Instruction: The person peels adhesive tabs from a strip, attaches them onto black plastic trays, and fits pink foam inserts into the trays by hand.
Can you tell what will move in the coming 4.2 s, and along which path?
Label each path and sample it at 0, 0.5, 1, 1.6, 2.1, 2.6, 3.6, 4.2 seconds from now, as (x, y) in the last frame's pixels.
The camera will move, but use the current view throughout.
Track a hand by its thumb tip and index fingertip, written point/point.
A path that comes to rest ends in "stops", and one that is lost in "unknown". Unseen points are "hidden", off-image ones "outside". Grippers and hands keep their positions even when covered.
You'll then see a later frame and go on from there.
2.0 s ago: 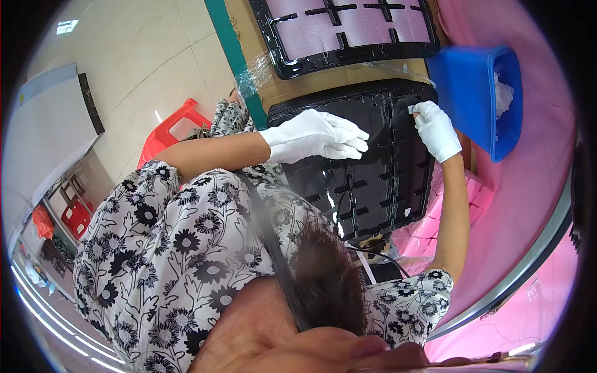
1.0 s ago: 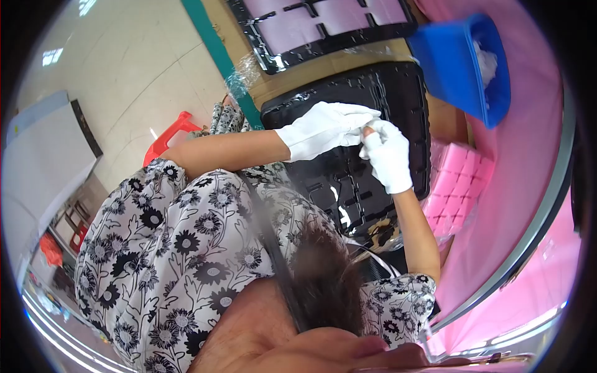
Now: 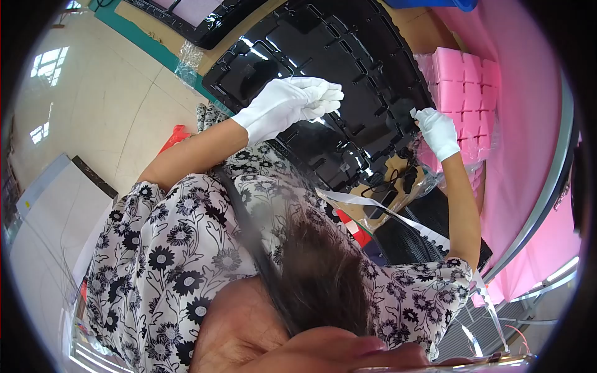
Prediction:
pink slotted foam sheet: (468, 104) (468, 104) (468, 104) (468, 104) (468, 104) (468, 104) (453, 95) (492, 112)
small white tab backing paper: (413, 113) (416, 110) (418, 105) outside hidden hidden hidden hidden
left hand: (322, 82)/(335, 89) (321, 77)/(333, 83) (324, 80)/(332, 84) outside unknown
right hand: (420, 119)/(420, 116) (418, 111)/(425, 116) (424, 106)/(421, 104) outside unknown

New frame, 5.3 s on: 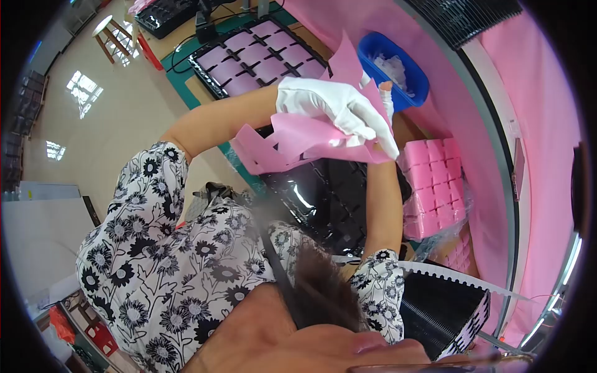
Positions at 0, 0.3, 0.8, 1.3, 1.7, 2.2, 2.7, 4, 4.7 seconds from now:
pink slotted foam sheet: (312, 135) (294, 184) (308, 165) (315, 188) (287, 208) (316, 186) (327, 184) (320, 182) (321, 179)
left hand: (361, 144)/(387, 151) (363, 200)/(383, 214) (339, 144)/(353, 143) (300, 133)/(311, 128) (276, 159)/(284, 153) (329, 124)/(332, 120) (358, 126)/(362, 115) (356, 114)/(346, 98) (343, 112)/(349, 91)
right hand: (394, 82)/(355, 68) (374, 98)/(314, 76) (387, 183)/(378, 173) (364, 254)/(370, 248) (335, 257)/(337, 257) (373, 208)/(370, 211) (390, 212)/(386, 212) (384, 205)/(384, 208) (385, 205)/(383, 209)

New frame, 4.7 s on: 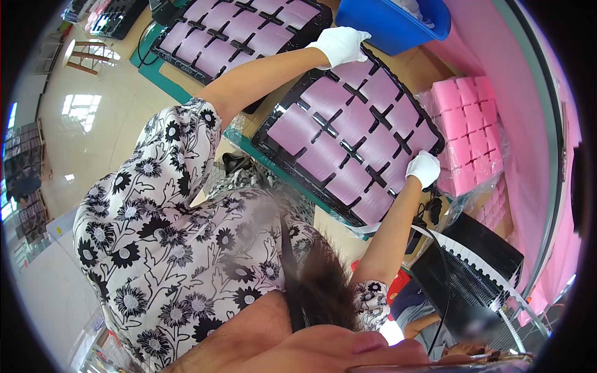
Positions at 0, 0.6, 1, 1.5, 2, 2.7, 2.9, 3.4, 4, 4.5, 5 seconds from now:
pink slotted foam sheet: (353, 133) (353, 137) (349, 136) (345, 136) (345, 137) (344, 141) (345, 142) (346, 139) (350, 138) stops
right hand: (423, 158)/(422, 163) (420, 158)/(420, 162) (421, 157)/(421, 161) (418, 156)/(416, 159) (422, 156)/(422, 155) (393, 140)/(414, 130) (391, 147)/(411, 135) (387, 160)/(406, 147) (380, 177)/(394, 163) (376, 188)/(393, 168) (372, 194)/(396, 165)

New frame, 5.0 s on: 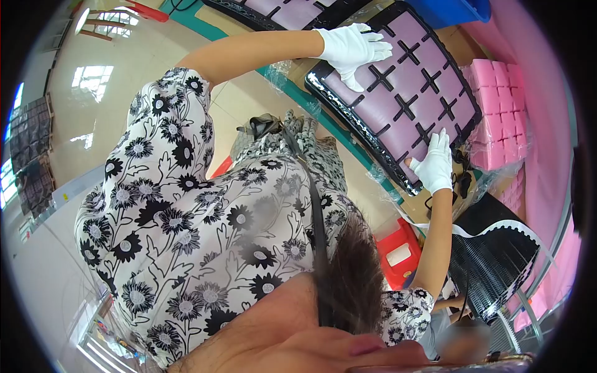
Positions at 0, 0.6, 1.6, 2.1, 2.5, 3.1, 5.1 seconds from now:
black plastic tray: (396, 96) (396, 96) (396, 96) (396, 96) (396, 96) (396, 96) outside
pink slotted foam sheet: (398, 95) (406, 93) (410, 91) (410, 91) (410, 91) (410, 91) outside
left hand: (359, 82)/(389, 50) (352, 92)/(373, 78) (374, 144)/(392, 103) (354, 150)/(382, 114) (387, 129)/(404, 93) (381, 124)/(401, 87) outside
right hand: (412, 159)/(439, 132) (407, 168)/(420, 154) (375, 139)/(395, 119) (366, 157)/(388, 134) (397, 123)/(413, 115) (395, 125)/(416, 120) (371, 47)/(388, 43)

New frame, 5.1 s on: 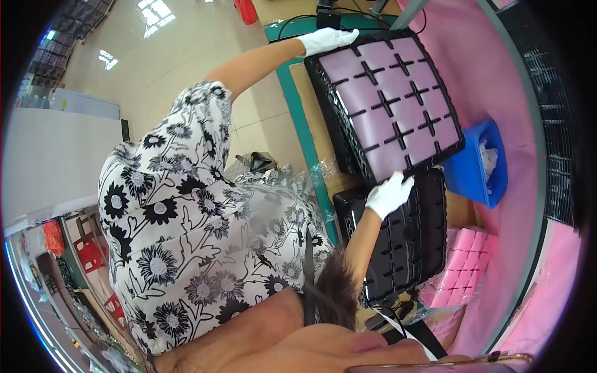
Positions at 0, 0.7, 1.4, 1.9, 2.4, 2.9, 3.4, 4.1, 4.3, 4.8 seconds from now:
black plastic tray: (390, 104) (384, 112) (364, 85) stops
pink slotted foam sheet: (390, 104) (384, 112) (364, 82) stops
long white strip of adhesive tabs: (401, 328) (401, 328) (401, 328) (440, 344) (437, 315) (421, 342) (401, 357) (407, 353) (407, 349) (417, 336)
left hand: (338, 32)/(356, 33) (363, 53)/(364, 43) (408, 111)/(412, 101) (427, 265)/(434, 260) (402, 276)/(408, 276) (404, 274)/(394, 269) (403, 283)/(391, 276) (404, 275)/(398, 273) (401, 273)/(400, 272) (414, 268)/(408, 265)
right hand: (401, 172)/(412, 175) (385, 163)/(397, 170) (389, 285)/(410, 288) (411, 293)/(411, 299) (378, 234)/(387, 232) (398, 281)/(411, 273) (407, 284)/(415, 279) (407, 282)/(416, 277) (401, 280)/(405, 277) (396, 293)/(397, 292)

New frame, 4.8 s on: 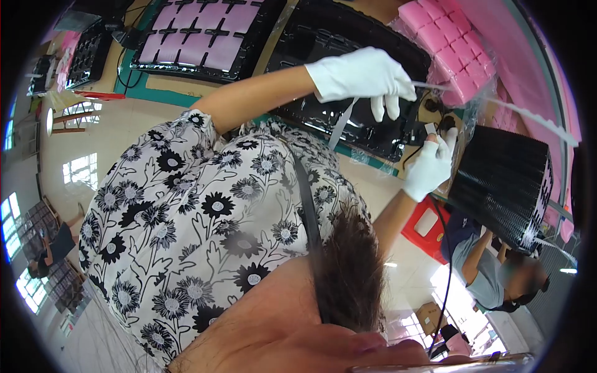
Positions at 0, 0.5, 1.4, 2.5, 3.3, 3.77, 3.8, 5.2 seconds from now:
long white strip of adhesive tabs: (462, 91) (451, 95) (483, 107) (485, 115) (506, 154) (511, 154) (510, 154) (505, 126)
small white adhesive tab: (430, 129) (398, 138) (401, 138) (401, 138) hidden hidden hidden hidden
small white adhesive tab: hidden hidden hidden (448, 123) (424, 77) (422, 78) (422, 77) (434, 69)
left hand: (415, 94)/(410, 99) (416, 105)/(407, 105) (415, 105)/(413, 115) (438, 115)/(430, 120) (441, 154)/(439, 161) (439, 153)/(440, 157) (437, 153)/(439, 157) (449, 117)/(435, 126)
right hand: (433, 136)/(433, 134) (404, 139)/(404, 138) (439, 103)/(449, 90) (446, 130)/(453, 125) (427, 78)/(426, 79) (424, 78)/(426, 81) (423, 77)/(426, 81) (461, 116)/(465, 121)

